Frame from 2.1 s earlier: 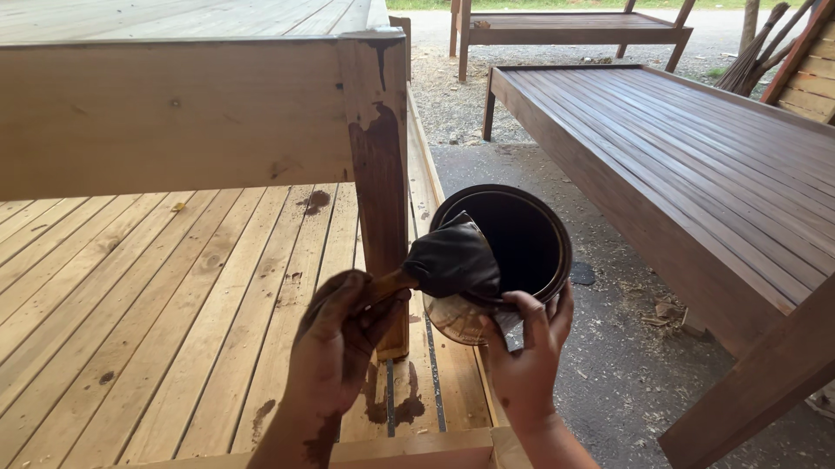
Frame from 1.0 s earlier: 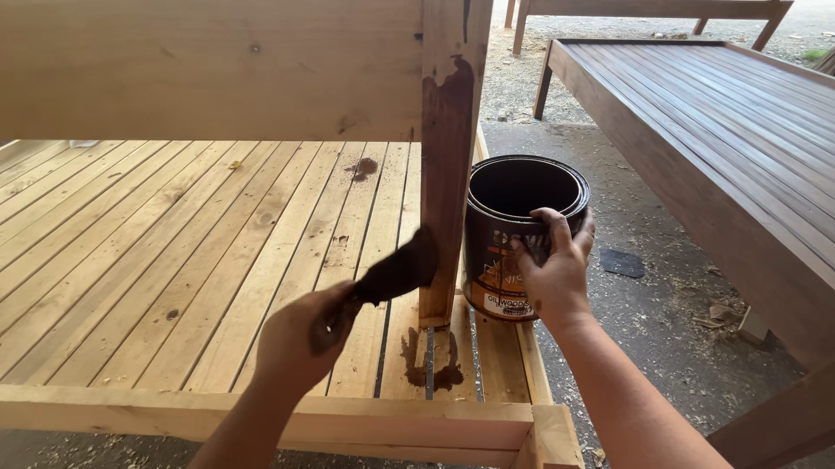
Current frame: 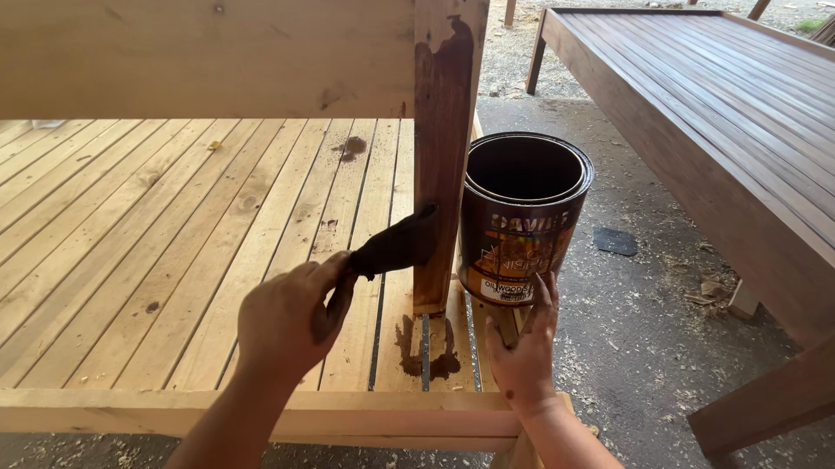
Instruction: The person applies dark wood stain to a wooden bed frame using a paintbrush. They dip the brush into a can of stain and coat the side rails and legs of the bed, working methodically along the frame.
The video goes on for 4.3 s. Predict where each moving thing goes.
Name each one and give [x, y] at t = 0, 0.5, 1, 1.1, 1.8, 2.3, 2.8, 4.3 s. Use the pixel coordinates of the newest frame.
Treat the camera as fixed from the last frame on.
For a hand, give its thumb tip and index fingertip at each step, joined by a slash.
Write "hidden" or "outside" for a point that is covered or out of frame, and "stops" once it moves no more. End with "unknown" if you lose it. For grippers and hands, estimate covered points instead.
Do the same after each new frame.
cloth-wrapped paintbrush: [365, 261] [390, 329] [396, 295] [403, 297] [427, 332] [413, 308] [417, 313] [427, 315]
left hand: [345, 287]/[343, 267] [372, 351]/[378, 338] [394, 310]/[396, 294] [403, 316]/[407, 298] [435, 346]/[432, 316] [416, 326]/[432, 300] [421, 327]/[430, 306] [433, 333]/[440, 300]

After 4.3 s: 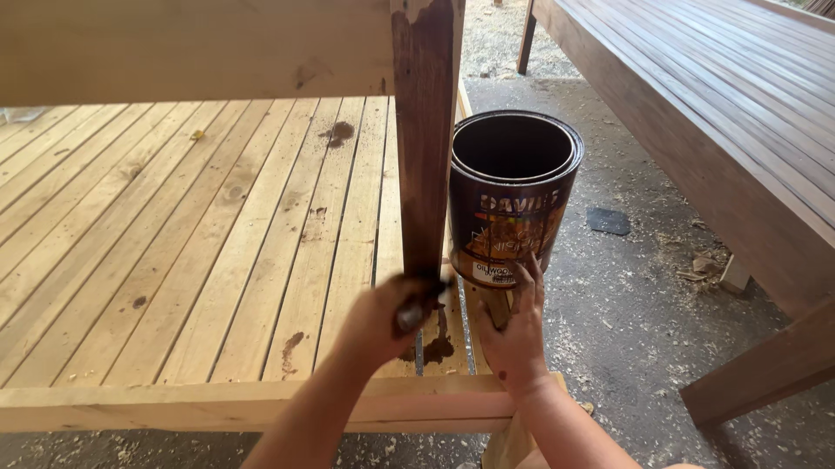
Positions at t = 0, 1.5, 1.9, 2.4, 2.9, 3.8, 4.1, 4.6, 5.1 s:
cloth-wrapped paintbrush: [419, 300] [409, 255] [411, 253] [413, 256] [403, 214] [414, 248] [377, 79] [415, 212] [419, 170]
left hand: [426, 317]/[431, 284] [404, 274]/[419, 236] [407, 285]/[420, 244] [411, 267]/[432, 239] [423, 240]/[421, 198] [419, 258]/[428, 237] [405, 131]/[404, 48] [423, 260]/[441, 218] [429, 198]/[444, 153]
right hand: [484, 304]/[514, 258] [482, 305]/[509, 259] [482, 307]/[510, 261] [481, 302]/[510, 256] [482, 306]/[514, 258] [481, 303]/[510, 258] [479, 300]/[505, 248] stops

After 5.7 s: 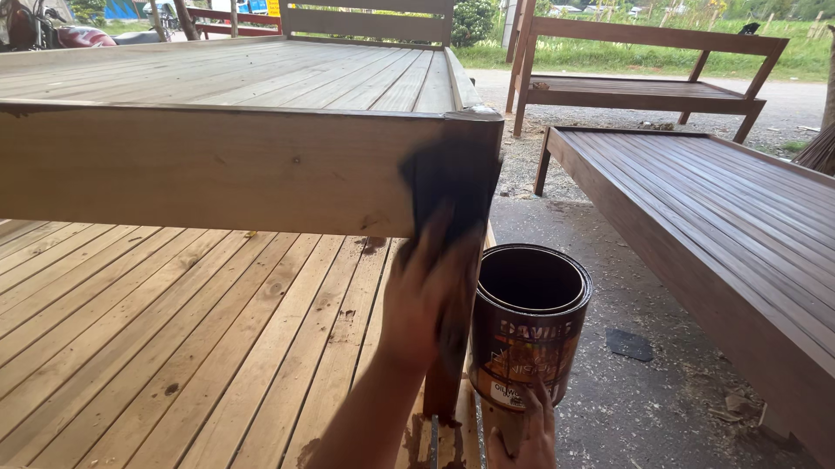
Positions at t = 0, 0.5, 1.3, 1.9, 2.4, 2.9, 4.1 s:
cloth-wrapped paintbrush: [450, 234] [450, 212] [435, 310] [435, 332] [427, 417] [436, 413] [431, 326]
left hand: [462, 271]/[467, 238] [464, 258]/[465, 222] [442, 341]/[457, 304] [436, 364]/[450, 327] [438, 460]/[440, 411] [446, 422]/[444, 405] [439, 357]/[454, 329]

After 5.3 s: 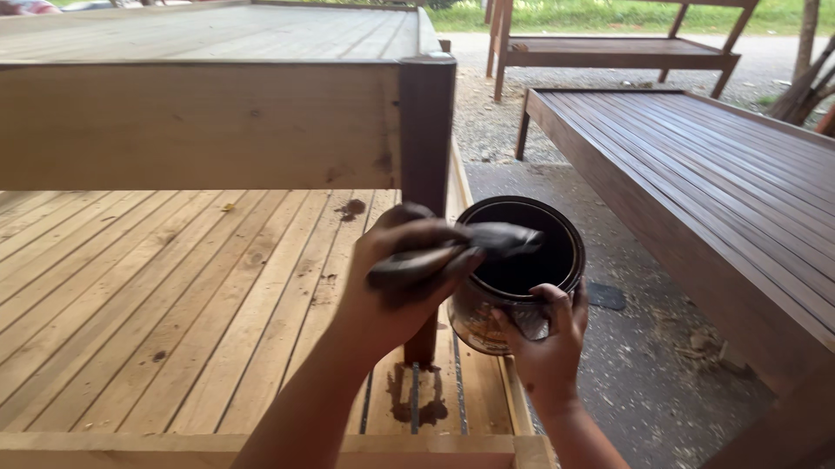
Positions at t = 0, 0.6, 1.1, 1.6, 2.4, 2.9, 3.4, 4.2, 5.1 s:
cloth-wrapped paintbrush: [457, 249] [547, 284] [534, 239] [435, 275] [299, 159] [307, 103] [346, 189] [354, 150] [357, 196]
open can of wood stain: [518, 275] [527, 277] [520, 279] [529, 276] [504, 277] stops
left hand: [466, 272]/[465, 247] [546, 312]/[539, 305] [534, 266]/[523, 261] [397, 270]/[414, 277] [268, 164]/[288, 137] [331, 97]/[330, 66] [366, 186]/[366, 158] [384, 149]/[380, 113] [379, 197]/[376, 166]
right hand: [494, 314]/[532, 289] [498, 341]/[539, 318] [491, 337]/[536, 313] [502, 329]/[540, 307] [497, 272]/[526, 250] [487, 283]/[573, 230] [475, 337]/[552, 314] [497, 339]/[574, 320] [521, 195]/[515, 190]

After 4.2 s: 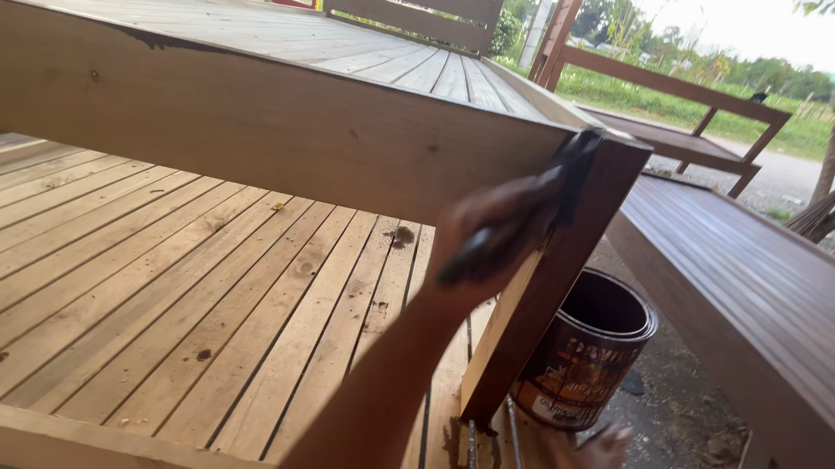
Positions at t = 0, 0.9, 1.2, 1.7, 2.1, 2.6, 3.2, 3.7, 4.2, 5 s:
cloth-wrapped paintbrush: [522, 208] [502, 251] [483, 243] [525, 199] [451, 301] [503, 205] [484, 137] [481, 284] [422, 302] [458, 315]
left hand: [555, 214]/[566, 181] [524, 257]/[533, 227] [500, 253]/[506, 224] [542, 221]/[554, 182] [471, 307]/[471, 276] [524, 218]/[519, 210] [522, 138]/[525, 107] [501, 287]/[510, 261] [415, 286]/[428, 290] [468, 293]/[467, 296]
right hand: [544, 409]/[628, 407] [650, 282]/[617, 268] [651, 277]/[615, 268] [648, 282]/[605, 270] [613, 275]/[577, 260] [601, 266]/[570, 255] [628, 278]/[590, 266] [637, 276]/[605, 272] [609, 342]/[695, 352] [607, 353]/[676, 346]

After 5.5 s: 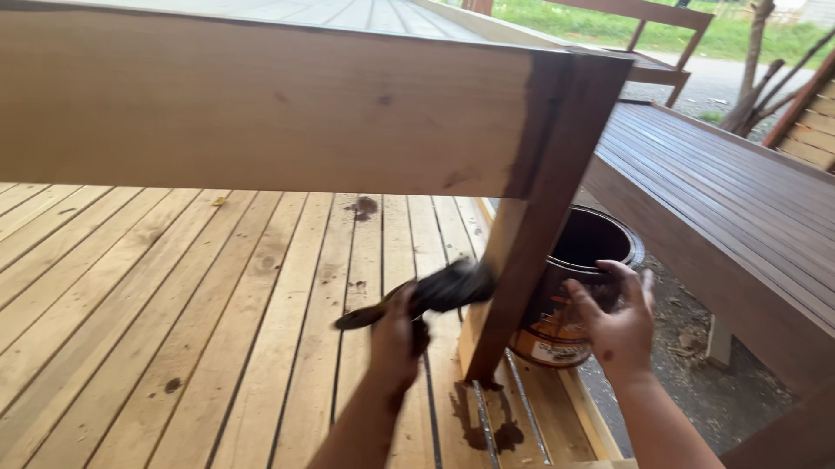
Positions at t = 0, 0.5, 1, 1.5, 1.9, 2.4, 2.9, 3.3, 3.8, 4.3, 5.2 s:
cloth-wrapped paintbrush: [420, 297] [510, 316] [646, 327] [624, 334] [544, 288] [520, 323] [422, 285] [439, 286] [451, 313] [451, 318] [448, 271]
open can of wood stain: [574, 289] [607, 292] [604, 334] [601, 343] [611, 313] [610, 306] [591, 294] [585, 294] [595, 288] stops
left hand: [409, 279]/[422, 282] [517, 294]/[515, 303] [638, 350]/[629, 340] [614, 346]/[603, 342] [502, 261]/[509, 273] [467, 334]/[490, 318] [393, 289]/[404, 276] [442, 265]/[445, 244] [461, 300]/[463, 283] [467, 310]/[464, 295] [445, 250]/[468, 259]
right hand: [571, 286]/[601, 262] [602, 323]/[634, 311] [595, 413]/[637, 389] [586, 423]/[629, 401] [595, 387]/[635, 366] [599, 378]/[637, 357] [605, 313]/[631, 290] [610, 297]/[628, 274] [607, 309]/[685, 281] [547, 362]/[590, 338] [540, 361]/[569, 338]

